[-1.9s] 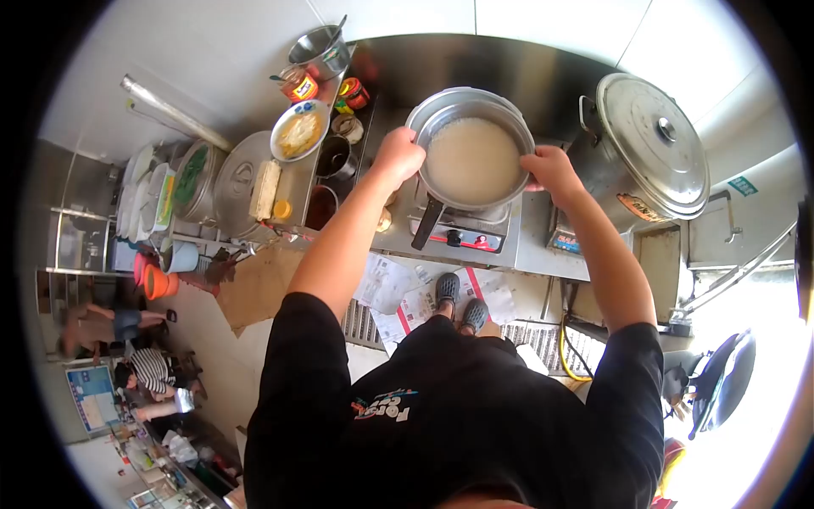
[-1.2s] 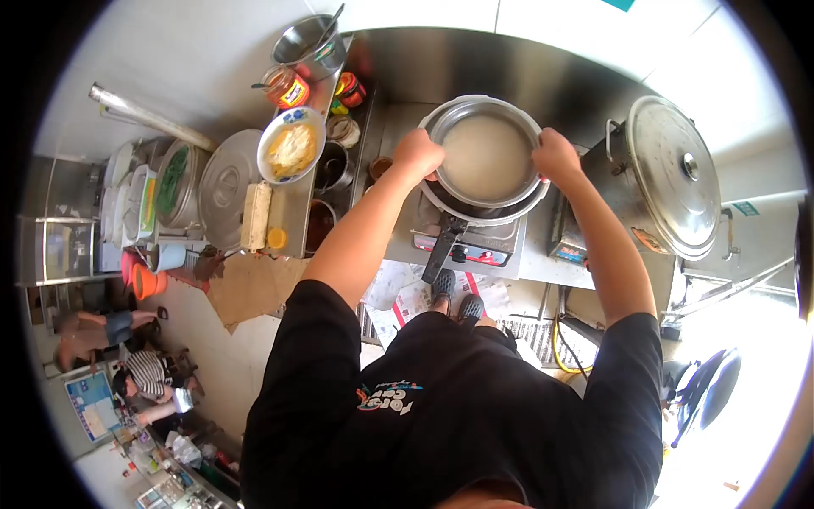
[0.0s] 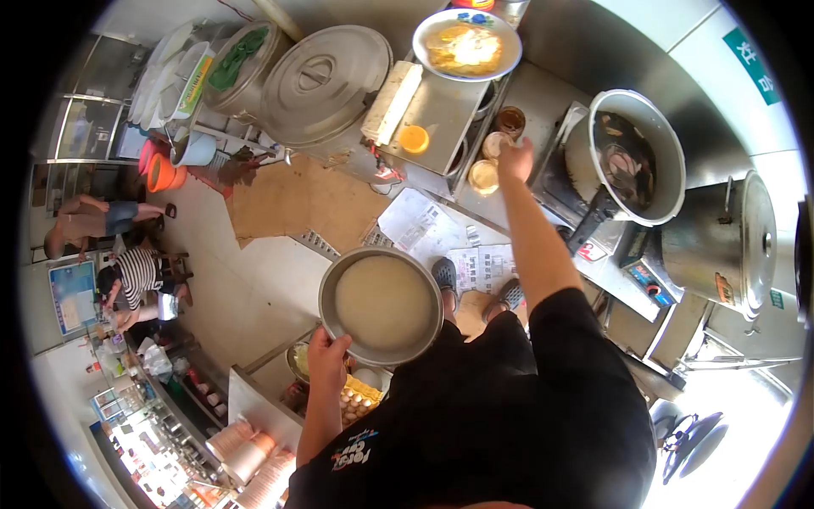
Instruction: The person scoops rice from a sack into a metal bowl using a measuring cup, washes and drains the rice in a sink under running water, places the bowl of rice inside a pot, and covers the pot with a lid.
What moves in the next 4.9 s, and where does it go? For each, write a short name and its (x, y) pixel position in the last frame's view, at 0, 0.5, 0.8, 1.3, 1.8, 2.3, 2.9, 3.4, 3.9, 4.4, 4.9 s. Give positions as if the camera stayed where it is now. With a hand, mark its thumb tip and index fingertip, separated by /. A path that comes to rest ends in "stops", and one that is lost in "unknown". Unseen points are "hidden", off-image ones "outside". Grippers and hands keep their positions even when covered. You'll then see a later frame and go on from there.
metal bowl of rice: (380, 307) (349, 290) (354, 279) (362, 282) (379, 281) (408, 280) (427, 278) (426, 277) (398, 280) (368, 289) (394, 275)
small metal spoon: hidden hidden (503, 144) (505, 153) (545, 131) (667, 141) (684, 181) (684, 177) (507, 145) (500, 156) (612, 148)
left hand: (348, 333)/(346, 325) (319, 319)/(316, 309) (321, 308)/(319, 296) (326, 311)/(325, 301) (344, 306)/(344, 297) (368, 307)/(367, 299) (386, 306)/(386, 296) (384, 306)/(384, 293) (360, 310)/(359, 299) (337, 317)/(334, 311) (355, 304)/(355, 292)
right hand: (499, 146)/(513, 146) (511, 127)/(516, 120) (512, 153)/(515, 146) (520, 162)/(517, 159) (572, 170)/(568, 161) (691, 178)/(687, 170) (708, 206)/(704, 198) (694, 198)/(695, 189) (522, 165)/(523, 157) (515, 156)/(512, 154) (631, 191)/(628, 177)

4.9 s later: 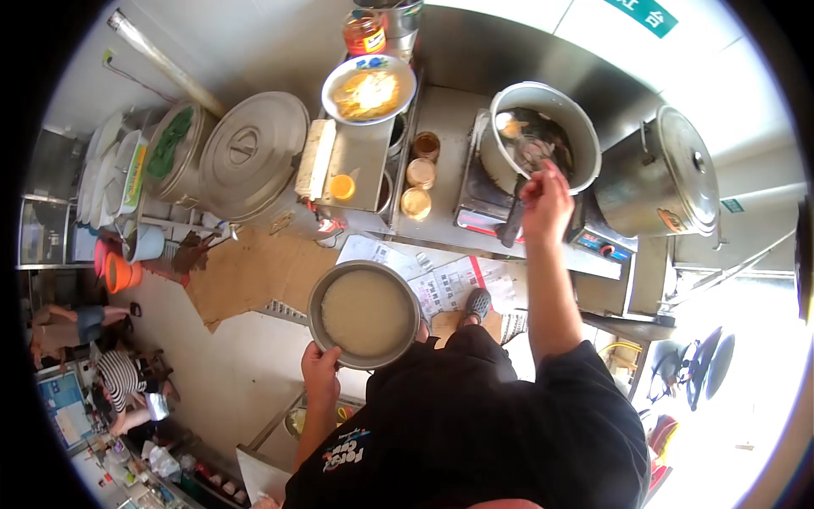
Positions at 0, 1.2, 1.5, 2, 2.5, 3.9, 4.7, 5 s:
metal bowl of rice: (364, 314) (373, 325) (347, 336) (357, 320) hidden (388, 301) (568, 136) (556, 136)
small metal spoon: (521, 140) (428, 172) (428, 177) (461, 150) (605, 149) hidden hidden hidden
left hand: (337, 350)/(333, 340) (349, 362)/(345, 355) (328, 371)/(323, 366) (332, 354)/(329, 348) unknown
right hand: (548, 171)/(543, 160) (438, 174)/(437, 170) (438, 176)/(438, 172) (495, 175)/(490, 167) (633, 165)/(627, 158) (468, 243)/(461, 238) (596, 113)/(592, 111) (581, 113)/(575, 111)

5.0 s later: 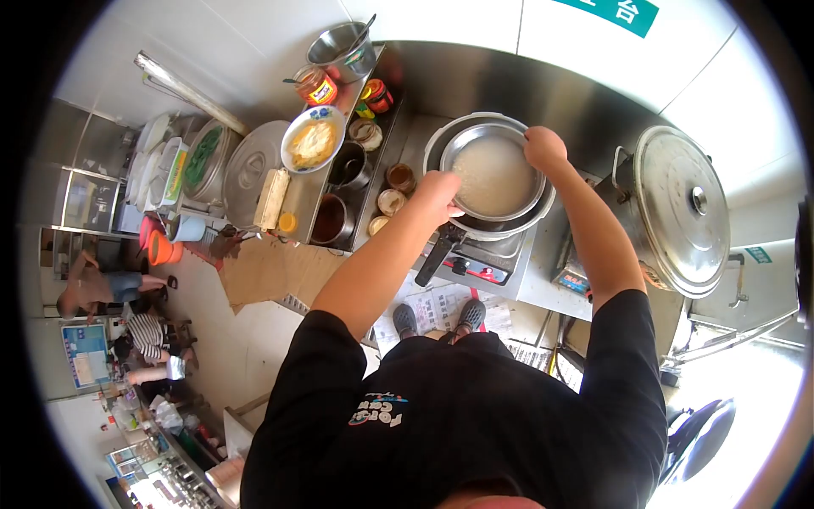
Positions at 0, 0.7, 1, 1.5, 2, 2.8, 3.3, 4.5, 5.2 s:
pressure cooker lid with black handle: hidden hidden hidden hidden outside outside outside (463, 175) (450, 183)
left hand: (460, 179)/(461, 178) (467, 164)/(465, 171) (471, 160)/(465, 169) (421, 199)/(422, 185) (362, 325)/(364, 318) (402, 405)/(403, 395) (408, 398)/(406, 389) (440, 254)/(442, 257) (439, 254)/(440, 260)
right hand: (530, 144)/(527, 142) (513, 156)/(513, 156) (514, 158)/(512, 157) (543, 175)/(543, 161) (528, 439)/(543, 433) outside outside (480, 264)/(497, 264) (447, 247)/(448, 253)

